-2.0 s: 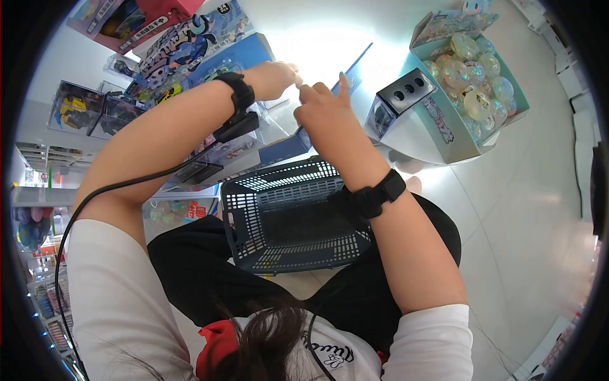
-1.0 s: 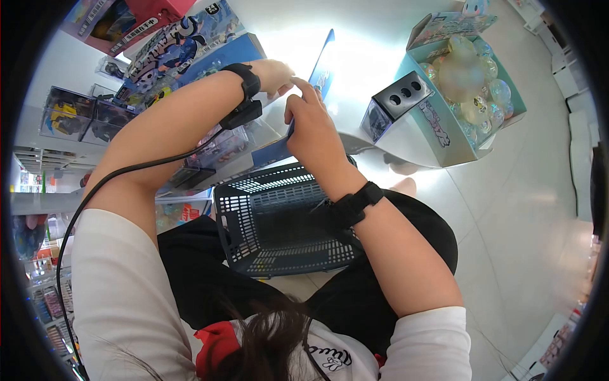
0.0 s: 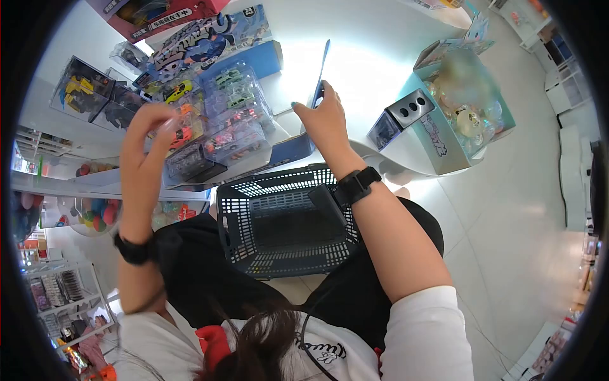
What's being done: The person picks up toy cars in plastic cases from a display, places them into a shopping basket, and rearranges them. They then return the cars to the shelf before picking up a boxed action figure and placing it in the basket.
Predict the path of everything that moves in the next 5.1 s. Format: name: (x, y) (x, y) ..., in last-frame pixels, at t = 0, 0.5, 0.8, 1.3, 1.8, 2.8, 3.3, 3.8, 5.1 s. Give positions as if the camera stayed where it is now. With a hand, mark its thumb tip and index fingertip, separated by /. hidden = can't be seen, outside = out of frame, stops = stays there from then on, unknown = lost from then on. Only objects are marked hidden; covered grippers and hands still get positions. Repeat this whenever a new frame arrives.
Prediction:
blue display box of toy cars: (230, 112) (218, 117) (215, 118) (215, 121) (218, 121) (218, 120) (224, 118) (223, 120) (185, 142)
clear toy case with black base: (400, 118) (400, 118) (400, 118) (400, 118) (400, 118) (400, 118) (400, 118) (395, 123) (210, 100)
left hand: (170, 128)/(175, 115) (164, 163)/(166, 146) (167, 162)/(164, 146) (164, 159)/(166, 149) (162, 159)/(164, 145) (164, 158)/(168, 150) (149, 160)/(154, 150) (147, 159)/(147, 146) (154, 177)/(142, 157)
right hand: (302, 102)/(327, 83) (305, 112)/(312, 82) (298, 119)/(296, 83) (295, 121)/(290, 85) (299, 111)/(299, 92) (282, 107)/(286, 95) (383, 70)/(410, 60) (421, 115)/(411, 88) (206, 93)/(192, 58)

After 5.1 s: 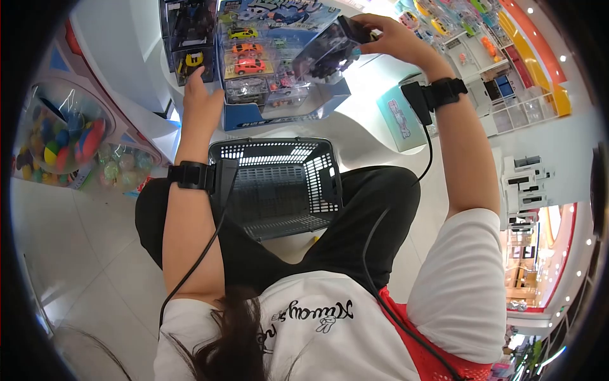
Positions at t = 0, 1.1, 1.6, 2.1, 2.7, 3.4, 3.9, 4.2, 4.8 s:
clear toy case with black base: (330, 50) (294, 94) (289, 0) outside outside (241, 5) outside (407, 107) (333, 172)
left hand: (215, 89)/(201, 67) (233, 94)/(217, 70) (232, 81)/(222, 53) (229, 68)/(214, 50) (258, 74)/(246, 49) (246, 72)/(242, 48) (246, 84)/(219, 68) (233, 99)/(226, 75) (231, 99)/(239, 73)
right hand: (356, 47)/(350, 24) (311, 97)/(298, 71) outside outside outside (262, 2)/outside (382, 1)/outside (421, 107)/(433, 98) (333, 175)/(337, 152)

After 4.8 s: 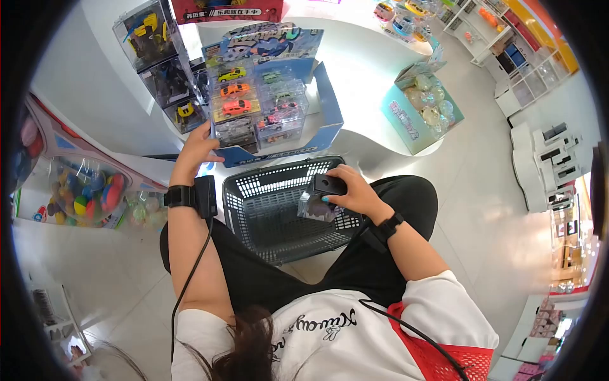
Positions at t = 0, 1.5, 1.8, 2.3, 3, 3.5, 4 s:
blue display box of toy cars: (266, 105) (316, 93) stops
clear toy case with black base: (322, 197) (325, 162) (264, 173) (267, 219) (281, 235) (270, 229) (270, 229)
left hand: (218, 144)/(222, 118) (266, 106)/(243, 101) (163, 103)/(156, 101) (144, 134)/(147, 125) (149, 131)/(149, 121) (150, 128)/(134, 107) (169, 122)/(147, 98)
right hand: (330, 197)/(330, 173) (330, 169)/(329, 148) (275, 183)/(275, 152) (269, 219)/(271, 208) (289, 235)/(293, 235) (192, 134)/(195, 109) (178, 105)/(194, 74)

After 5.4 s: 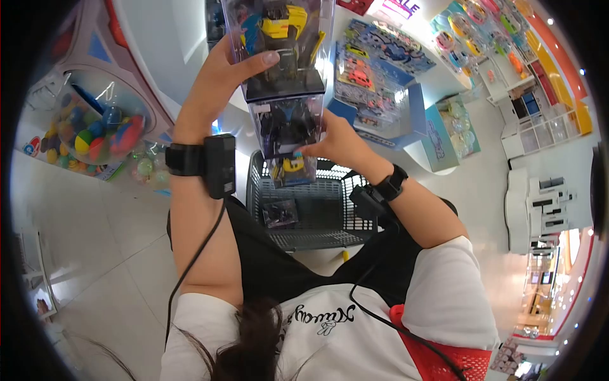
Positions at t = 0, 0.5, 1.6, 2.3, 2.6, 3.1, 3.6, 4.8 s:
clear case with yellow robot figure: (279, 43) (283, 73) (284, 191) hidden hidden hidden hidden (313, 177)
clear case with black and blue robot figure: (288, 124) (321, 175) (313, 203) hidden hidden hidden hidden (298, 199)
small clear case with yellow toy: (292, 170) (322, 211) hidden hidden hidden hidden hidden (320, 215)
left hand: (273, 53)/(266, 32) (280, 65)/(277, 59) (268, 193)/(265, 193) (294, 203)/(295, 187) (289, 201)/(293, 187) (319, 211)/(324, 200) (329, 211)/(332, 200) (284, 196)/(276, 186)
right hand: (300, 150)/(305, 117) (330, 199)/(336, 180) (328, 207)/(324, 198) (332, 203)/(330, 203) (313, 200)/(313, 196) (325, 194)/(323, 190) (320, 203)/(318, 201) (336, 209)/(337, 202)

